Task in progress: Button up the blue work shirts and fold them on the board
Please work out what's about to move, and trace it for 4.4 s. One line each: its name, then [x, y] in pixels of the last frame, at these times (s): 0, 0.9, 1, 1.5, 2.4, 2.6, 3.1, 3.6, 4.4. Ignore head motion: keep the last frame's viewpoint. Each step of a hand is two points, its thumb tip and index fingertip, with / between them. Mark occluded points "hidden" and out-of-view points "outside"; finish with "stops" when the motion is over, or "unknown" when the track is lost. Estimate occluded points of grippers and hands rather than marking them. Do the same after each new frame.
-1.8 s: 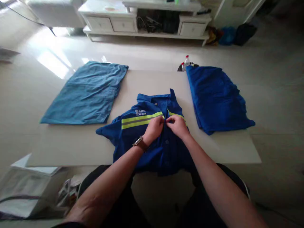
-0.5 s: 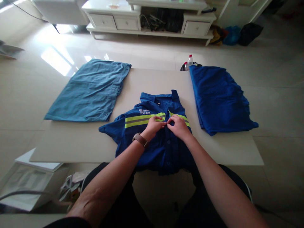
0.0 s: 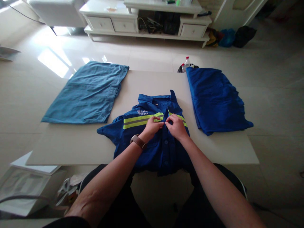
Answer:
left hand: [165, 123]/[160, 119] [166, 130]/[164, 122] [167, 133]/[167, 126] [158, 121]/[158, 124] [163, 119]/[165, 118] [163, 120]/[166, 119] [162, 120]/[165, 119] [164, 120]/[165, 119] [165, 119]/[165, 118]
right hand: [167, 122]/[167, 124] [169, 121]/[169, 120] [171, 122]/[169, 120] [174, 122]/[171, 120] [167, 118]/[167, 116] [166, 119]/[166, 118] [166, 120]/[165, 120] [167, 120]/[167, 119] [168, 118]/[168, 120]

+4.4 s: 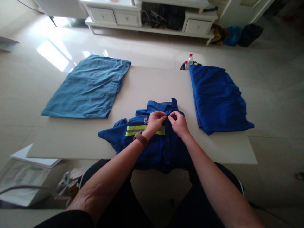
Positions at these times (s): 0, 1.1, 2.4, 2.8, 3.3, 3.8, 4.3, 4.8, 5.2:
dark blue work shirt with reflective stripes: [158, 142] [158, 143] [160, 148] [160, 144] [160, 145] [160, 145] [160, 145] stops
left hand: [166, 117]/[167, 116] [165, 119]/[167, 116] [165, 127]/[159, 118] [157, 115]/[157, 111] [155, 110]/[153, 110] [149, 107]/[149, 108] [148, 109]/[147, 109] [153, 108]/[151, 113] [153, 106]/[152, 110]
right hand: [169, 116]/[170, 118] [169, 117]/[168, 118] [172, 120]/[176, 114] [182, 114]/[185, 104] [182, 110]/[186, 110] [181, 114]/[186, 113] [186, 116]/[189, 111] [180, 112]/[182, 112] unknown

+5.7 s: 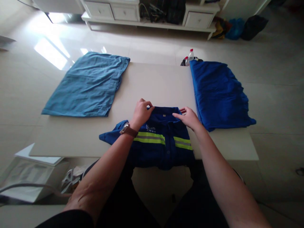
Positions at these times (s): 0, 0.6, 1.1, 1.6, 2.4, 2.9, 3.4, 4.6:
dark blue work shirt with reflective stripes: [161, 144] [161, 144] [159, 147] [164, 174] hidden hidden [174, 129] [164, 127]
left hand: [153, 108]/[153, 109] [153, 109]/[151, 104] [142, 125]/[142, 122] [121, 126]/[124, 132] unknown
right hand: [174, 114]/[179, 112] [183, 110]/[182, 107] [173, 125]/[174, 125] [221, 137]/[218, 137] unknown

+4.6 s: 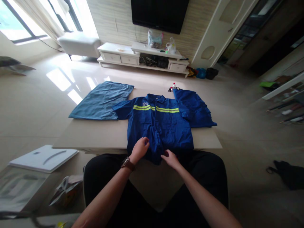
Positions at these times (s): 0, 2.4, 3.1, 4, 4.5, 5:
left hand: [148, 142]/[149, 142] [123, 118]/[122, 118] [123, 112]/[121, 112] [132, 123]/[135, 123] [139, 121]/[143, 116] [134, 131]/[128, 128]
right hand: [162, 153]/[163, 152] [193, 112]/[196, 111] [172, 125]/[173, 118] [176, 126]/[175, 121] [174, 125]/[173, 120] [187, 132]/[191, 129]

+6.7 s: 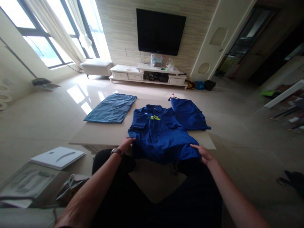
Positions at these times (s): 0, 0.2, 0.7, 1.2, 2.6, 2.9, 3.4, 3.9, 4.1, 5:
dark blue work shirt with reflective stripes: [158, 134] [160, 134] [156, 131] [152, 134] [169, 134] [199, 94] [187, 113] stops
light blue work shirt with thin yellow stripes: [112, 108] [112, 108] [112, 108] [112, 108] [112, 108] [112, 108] [112, 108] [109, 109] [108, 107] [159, 142]
right hand: [190, 146]/[188, 144] [197, 143]/[193, 142] [203, 150]/[204, 143] [194, 121]/[193, 121] [211, 119]/[212, 116] [245, 96]/[249, 93] [180, 132]/[179, 131] [175, 140]/[176, 140] [175, 140]/[176, 141] [166, 114]/[165, 117]

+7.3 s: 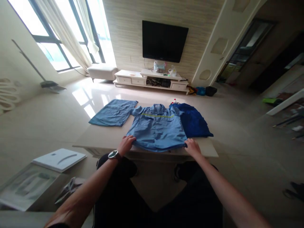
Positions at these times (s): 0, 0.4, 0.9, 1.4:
light blue work shirt with thin yellow stripes: [158, 129] [157, 129] [157, 123] [157, 119]
left hand: [130, 141]/[136, 139] [147, 150]/[149, 148] [158, 140]/[157, 138] [158, 135]/[160, 137]
right hand: [186, 143]/[186, 142] [163, 155]/[165, 151] [161, 137]/[161, 138] [160, 135]/[161, 136]

